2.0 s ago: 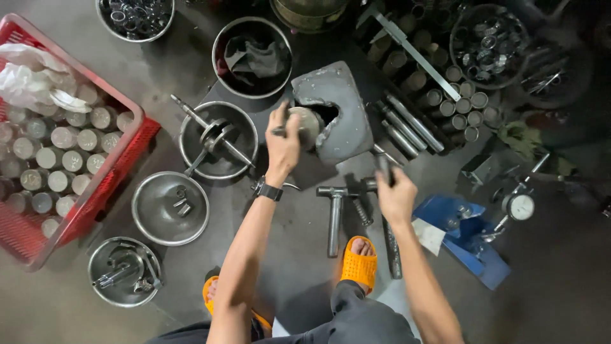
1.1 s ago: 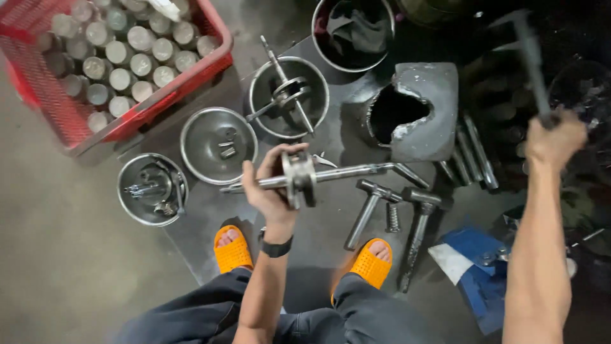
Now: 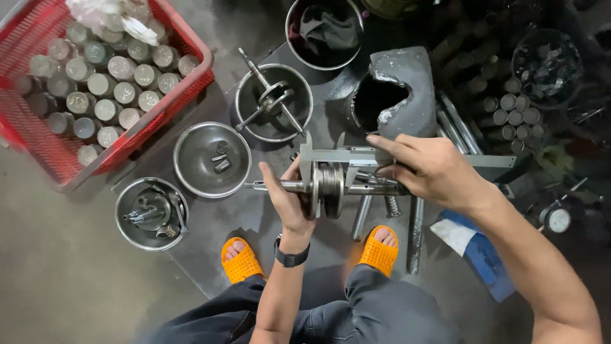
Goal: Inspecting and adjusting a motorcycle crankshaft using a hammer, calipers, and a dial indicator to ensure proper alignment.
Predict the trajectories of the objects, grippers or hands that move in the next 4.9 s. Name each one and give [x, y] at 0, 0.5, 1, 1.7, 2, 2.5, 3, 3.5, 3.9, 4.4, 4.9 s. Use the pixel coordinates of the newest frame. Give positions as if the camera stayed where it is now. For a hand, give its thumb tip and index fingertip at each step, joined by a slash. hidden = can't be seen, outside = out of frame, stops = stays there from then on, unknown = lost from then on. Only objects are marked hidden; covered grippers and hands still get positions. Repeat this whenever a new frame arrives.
steel crankshaft with connecting rod: [327, 189] [330, 187] [334, 185] [334, 165] [308, 178] [279, 165] [290, 152] [300, 157] [308, 159] [506, 185] [549, 166]
vernier caliper: [401, 159] [408, 155] [409, 154] [530, 19] [517, 32] [472, 28] [482, 54] stops
left hand: [259, 165]/[318, 151] [262, 162]/[323, 149] [268, 158]/[329, 151] [281, 149]/[331, 142] [259, 161]/[310, 151] [251, 168]/[265, 149] [242, 168]/[266, 140] [253, 149]/[289, 128] [283, 152]/[296, 135] [445, 211]/[506, 169] [559, 175]/[573, 166]
right hand: [382, 166]/[374, 140] [375, 168]/[367, 141] [376, 167]/[369, 141] [521, 41]/[527, 39] [512, 56]/[527, 43] [470, 42]/[479, 33] [371, 135]/[371, 107] [340, 200]/[341, 154] [335, 212]/[348, 171] [538, 175]/[546, 184] outside

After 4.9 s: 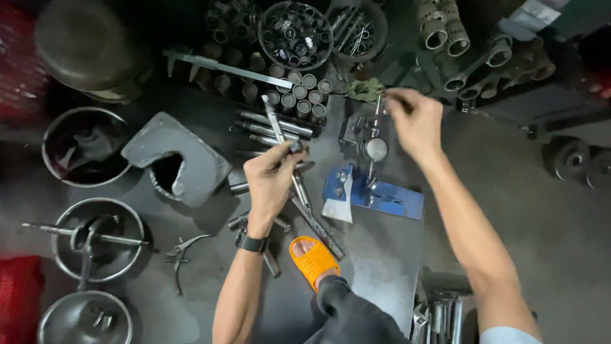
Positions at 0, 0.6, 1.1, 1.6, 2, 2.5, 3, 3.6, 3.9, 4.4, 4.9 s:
steel crankshaft with connecting rod: [286, 153] [310, 87] [351, 75] [364, 76] [355, 78] [364, 73] [327, 83] [192, 178] [84, 287] [148, 341] outside
brown-handled hand tool: hidden [377, 75] [393, 69] [396, 73] [396, 79] [399, 77] [393, 77] hidden hidden hidden hidden
left hand: [302, 152]/[300, 141] [318, 80]/[316, 75] [358, 62]/[358, 57] [372, 61]/[371, 55] [363, 66]/[363, 60] [361, 66]/[363, 58] [332, 82]/[333, 75] [204, 230]/[198, 216] [35, 314]/[41, 259] outside outside
right hand: [389, 99]/[384, 94] [381, 86]/[388, 71] [416, 72]/[411, 67] [415, 76]/[410, 71] [420, 81]/[413, 75] [422, 81]/[416, 74] [400, 85]/[408, 72] [203, 172]/[196, 160] [134, 301]/[109, 305] [174, 265]/[170, 271] outside

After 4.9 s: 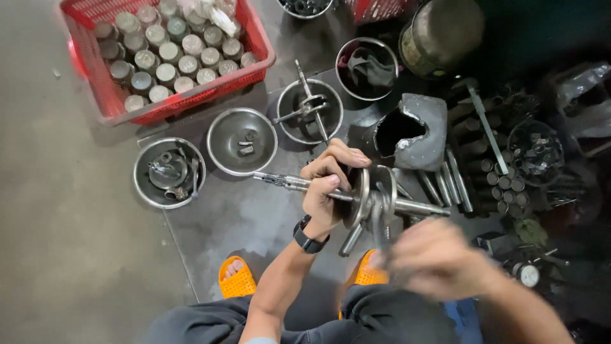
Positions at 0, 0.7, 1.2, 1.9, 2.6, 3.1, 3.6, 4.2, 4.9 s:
steel crankshaft with connecting rod: [370, 199] [365, 194] [378, 201] [375, 190] [348, 180] [217, 203] [211, 209] [319, 182] [339, 185]
steel piston pin: [245, 144] [245, 144] [245, 144] [245, 144] [245, 144] [245, 144] [241, 143] [348, 183] [356, 183]
left hand: [339, 182]/[348, 190] [345, 182]/[351, 193] [361, 176]/[366, 192] [361, 168]/[364, 183] [321, 151]/[323, 150] [237, 205]/[238, 194] [221, 207]/[221, 200] [331, 171]/[328, 165] [350, 177]/[351, 169]
right hand: [392, 271]/[382, 278] [460, 229]/[445, 228] [489, 125]/[492, 124] [445, 238]/[441, 225] [384, 183]/[388, 179] [236, 130]/[241, 135] [241, 139]/[241, 134] [343, 187]/[349, 180] [349, 197]/[359, 183]

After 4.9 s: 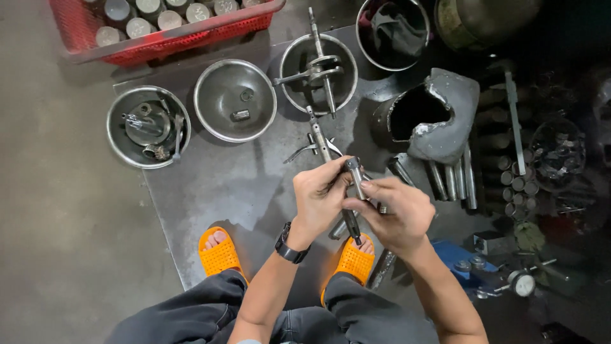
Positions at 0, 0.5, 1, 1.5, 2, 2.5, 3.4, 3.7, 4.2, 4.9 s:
steel crankshaft with connecting rod: [336, 178] [344, 183] [349, 188] [355, 187] [343, 127] [276, 163] [272, 173] [267, 178] [277, 185] [280, 184]
small steel hammer: [340, 227] [340, 227] [340, 227] [352, 214] [360, 203] [372, 196] [409, 197] [335, 182] [326, 176] [303, 161]
steel piston pin: [358, 182] [364, 194] [374, 193] [382, 185] [358, 136] [291, 174] [289, 177] [283, 190] [295, 179] [289, 189]
left hand: [351, 170]/[354, 161] [353, 180]/[351, 189] [357, 184]/[353, 194] [357, 188]/[364, 186] [340, 133]/[364, 133] [289, 168]/[292, 162] [285, 179]/[288, 174] [283, 186]/[286, 182] [299, 187]/[300, 183] [293, 187]/[295, 193]
right hand: [347, 197]/[362, 183] [343, 217]/[353, 171] [351, 213]/[358, 171] [366, 208]/[366, 166] [354, 201]/[372, 203] [373, 210]/[374, 237] [396, 203]/[390, 213] [341, 197]/[345, 183] [276, 206]/[288, 149] [268, 206]/[272, 171]

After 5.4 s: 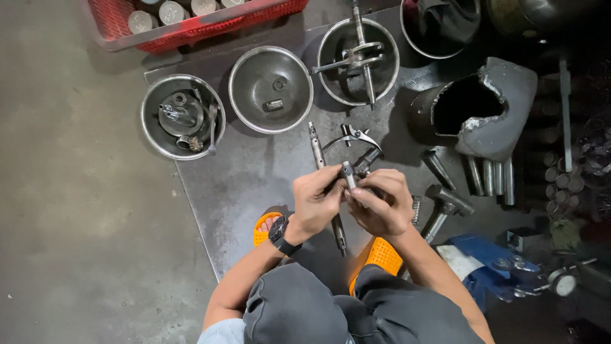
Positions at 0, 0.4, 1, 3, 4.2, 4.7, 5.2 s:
steel crankshaft with connecting rod: [328, 188] [329, 188] [329, 176] [319, 169] [348, 155] [348, 146] [334, 167]
small steel hammer: [368, 161] [368, 161] [368, 161] [419, 224] [423, 196] [423, 196] [431, 179]
left hand: [340, 174]/[351, 171] [342, 175]/[351, 170] [340, 174]/[352, 167] [342, 176]/[345, 169] [371, 167]/[370, 151] [351, 143]/[358, 133] [347, 160]/[351, 153]
right hand: [348, 191]/[351, 193] [350, 183]/[351, 186] [351, 185]/[363, 195] [424, 242]/[436, 214] [350, 163]/[356, 165] [403, 162]/[408, 149] [413, 194]/[416, 206]

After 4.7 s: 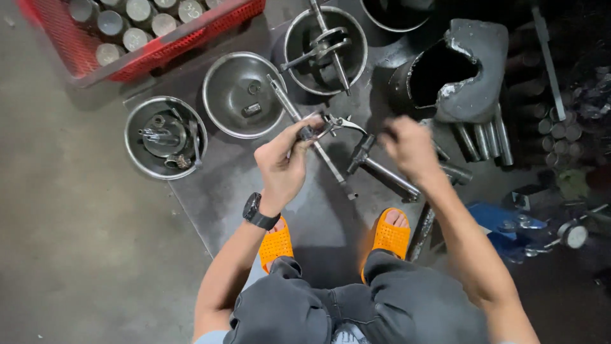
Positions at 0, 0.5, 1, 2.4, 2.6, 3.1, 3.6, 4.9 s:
steel crankshaft with connecting rod: [309, 137] [307, 159] [308, 165] [294, 162] [303, 166] [306, 173] [305, 176] [328, 179]
small steel hammer: [380, 168] [390, 154] [374, 196] [369, 142] stops
steel piston pin: hidden hidden hidden [375, 156] [380, 152] [333, 171] [329, 176] [343, 185]
left hand: [312, 133]/[315, 122] [318, 151]/[321, 143] [322, 158]/[326, 151] [306, 174]/[298, 161] [320, 176]/[309, 161] [325, 180]/[314, 165] [324, 184]/[312, 169] [349, 197]/[348, 163]
right hand: [381, 143]/[383, 129] [389, 172]/[394, 184] [393, 215]/[400, 187] [371, 162]/[370, 158] [378, 158]/[381, 145] [339, 174]/[339, 165] [337, 182]/[336, 169] [321, 213]/[323, 154]

